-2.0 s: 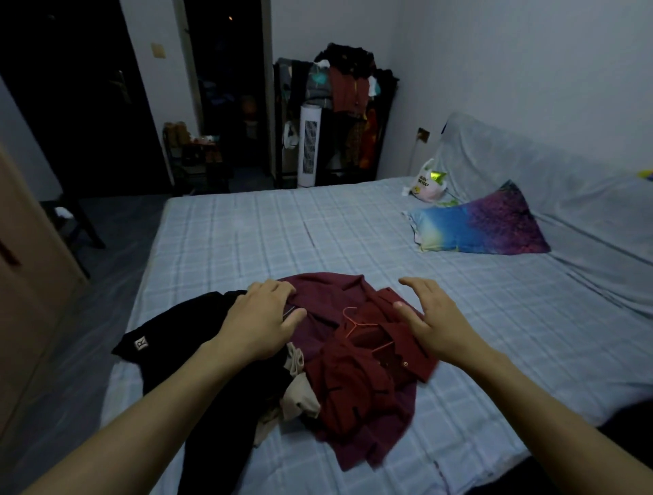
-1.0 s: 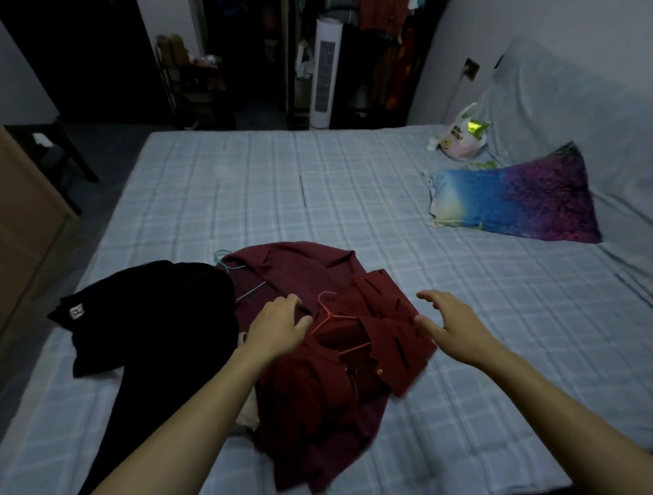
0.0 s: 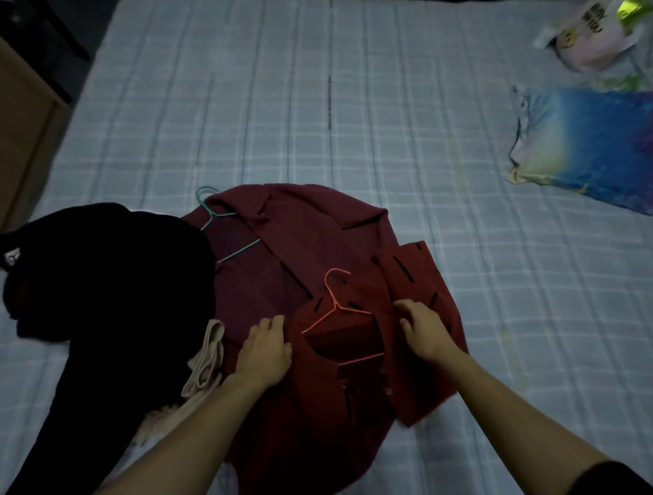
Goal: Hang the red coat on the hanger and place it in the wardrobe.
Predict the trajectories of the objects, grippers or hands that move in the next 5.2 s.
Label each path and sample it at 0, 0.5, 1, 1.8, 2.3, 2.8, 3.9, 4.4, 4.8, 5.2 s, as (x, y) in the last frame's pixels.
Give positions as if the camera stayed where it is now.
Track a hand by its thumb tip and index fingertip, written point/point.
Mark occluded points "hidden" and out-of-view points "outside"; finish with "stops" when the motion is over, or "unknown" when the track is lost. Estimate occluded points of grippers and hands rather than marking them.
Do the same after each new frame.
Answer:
red wire hanger: (338, 308) (345, 312) (368, 285) hidden hidden hidden hidden hidden hidden hidden
left hand: (290, 341)/(284, 316) (297, 342)/(294, 329) (293, 325)/(294, 312) unknown
right hand: (405, 322)/(397, 305) (399, 329)/(394, 320) (427, 315)/(428, 308) unknown

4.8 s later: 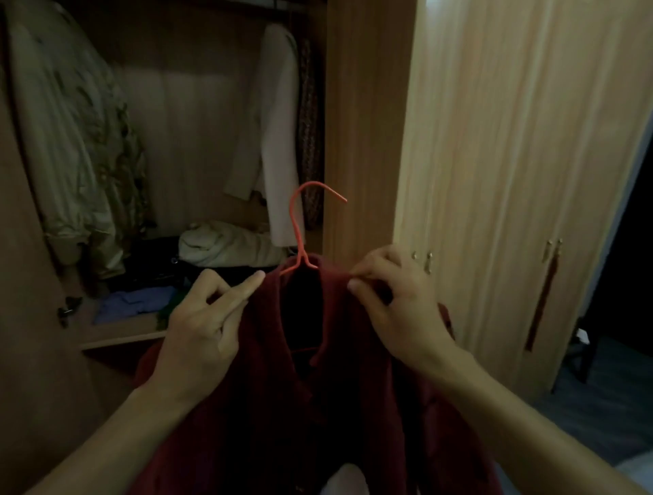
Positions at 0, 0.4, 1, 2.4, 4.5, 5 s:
red coat: (306, 393) (220, 350) (185, 288) (136, 152) (74, 79) (74, 136)
red wire hanger: (302, 257) (168, 232) (169, 190) (125, 85) outside outside
left hand: (241, 298)/(254, 268) (141, 274)/(145, 261) (128, 221)/(130, 217) unknown
right hand: (353, 281)/(353, 278) (259, 264)/(253, 253) (226, 223)/(227, 219) (166, 106)/(166, 105) (85, 33)/(87, 26) (73, 58)/(79, 43)

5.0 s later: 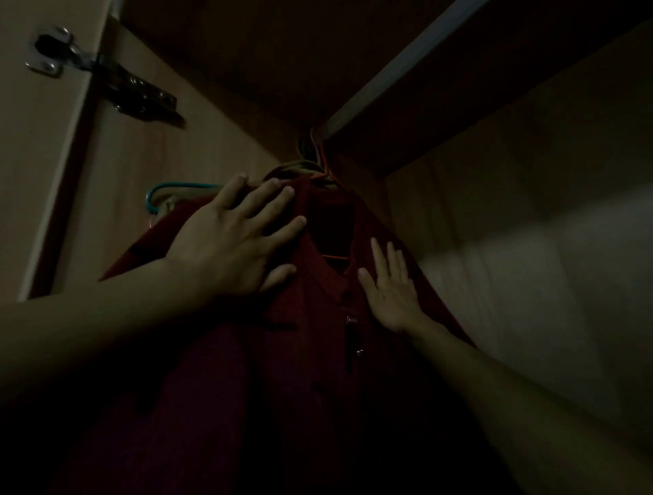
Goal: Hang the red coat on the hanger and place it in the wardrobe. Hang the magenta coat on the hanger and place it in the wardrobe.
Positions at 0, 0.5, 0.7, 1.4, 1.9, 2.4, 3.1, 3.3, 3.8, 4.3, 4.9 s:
right hand: (361, 269)/(375, 240) (408, 429)/(422, 369) (415, 453)/(422, 388) outside/(604, 468) unknown

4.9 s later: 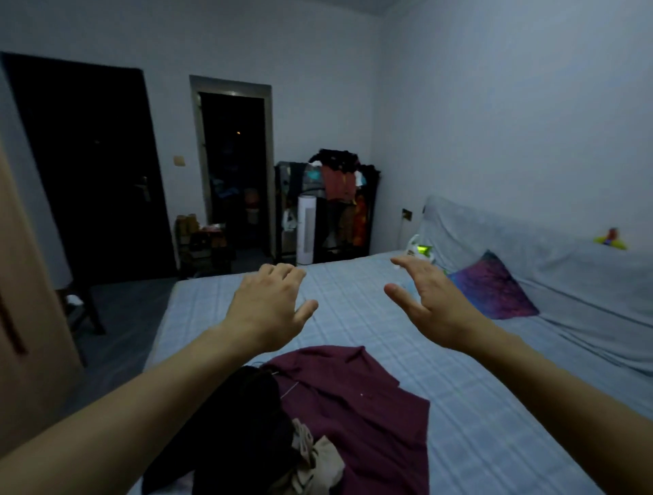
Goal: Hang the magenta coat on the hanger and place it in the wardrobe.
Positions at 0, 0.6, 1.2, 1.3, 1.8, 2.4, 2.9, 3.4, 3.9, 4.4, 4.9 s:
magenta coat: (357, 413) (357, 413) (357, 413) (357, 413) (357, 413) (357, 413) (357, 413) (326, 388) (321, 365) (339, 300) (398, 256)
teal wire hanger: (278, 376) (278, 376) (278, 376) (278, 376) (278, 376) (278, 376) (278, 376) (267, 368) (276, 342) (304, 268) (353, 225)
left hand: (318, 296)/(303, 265) (296, 313)/(286, 292) (345, 314)/(327, 304) (343, 315)/(325, 305) (321, 320)/(311, 314) (290, 335)/(283, 333) (263, 360)/(261, 354) (259, 361)/(257, 362) (268, 331)/(270, 331) (307, 251)/(308, 251) (345, 208)/(345, 200)
right hand: (388, 285)/(392, 260) (361, 313)/(368, 294) (385, 303)/(381, 291) (381, 303)/(376, 292) (360, 312)/(356, 300) (323, 325)/(319, 317) (303, 351)/(297, 346) (296, 366)/(291, 356) (304, 340)/(304, 339) (334, 286)/(330, 285) (389, 237)/(388, 236)

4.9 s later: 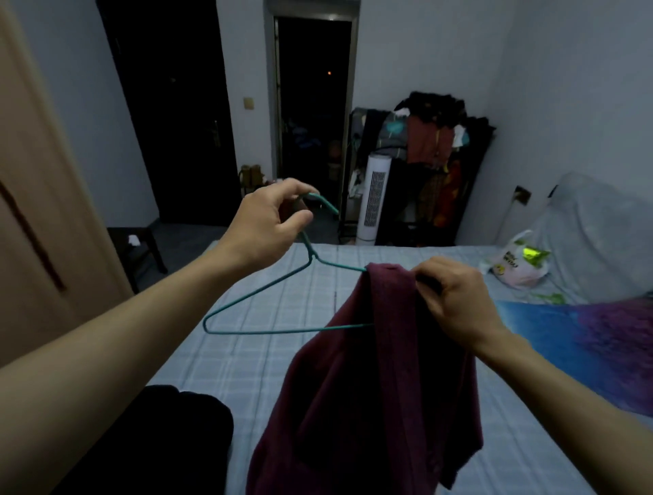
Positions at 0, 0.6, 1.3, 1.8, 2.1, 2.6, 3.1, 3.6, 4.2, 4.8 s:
magenta coat: (377, 393) (469, 417) (556, 479) (541, 480) (480, 449) (474, 436) (462, 435) (465, 418) (471, 446) (454, 442)
teal wire hanger: (312, 256) (397, 182) (641, 151) outside outside outside outside outside outside outside
left hand: (309, 211)/(317, 193) (283, 361)/(281, 342) outside (342, 389)/(350, 374) (327, 280)/(331, 268) (364, 263)/(366, 245) outside (335, 290)/(369, 234) (390, 357)/(375, 336) (519, 446)/(494, 399)
right hand: (417, 284)/(414, 284) (627, 259)/(617, 259) outside outside outside outside outside outside outside outside

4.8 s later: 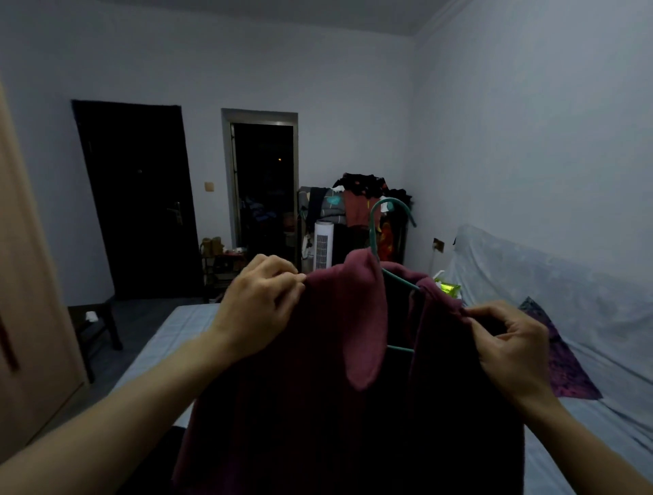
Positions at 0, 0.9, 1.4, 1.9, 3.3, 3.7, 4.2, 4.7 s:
magenta coat: (357, 388) (327, 389) (292, 406) (265, 412) (202, 438) outside hidden hidden
teal wire hanger: (377, 264) (326, 267) (310, 293) (273, 289) (193, 294) outside hidden hidden
left hand: (301, 286)/(302, 283) (270, 295)/(275, 282) (250, 323)/(259, 313) (216, 329)/(224, 313) (75, 371)/(84, 350) unknown
right hand: (458, 318)/(460, 314) (433, 316)/(425, 289) (386, 294)/(378, 284) (327, 307)/(326, 304) (241, 308)/(240, 292) outside unknown

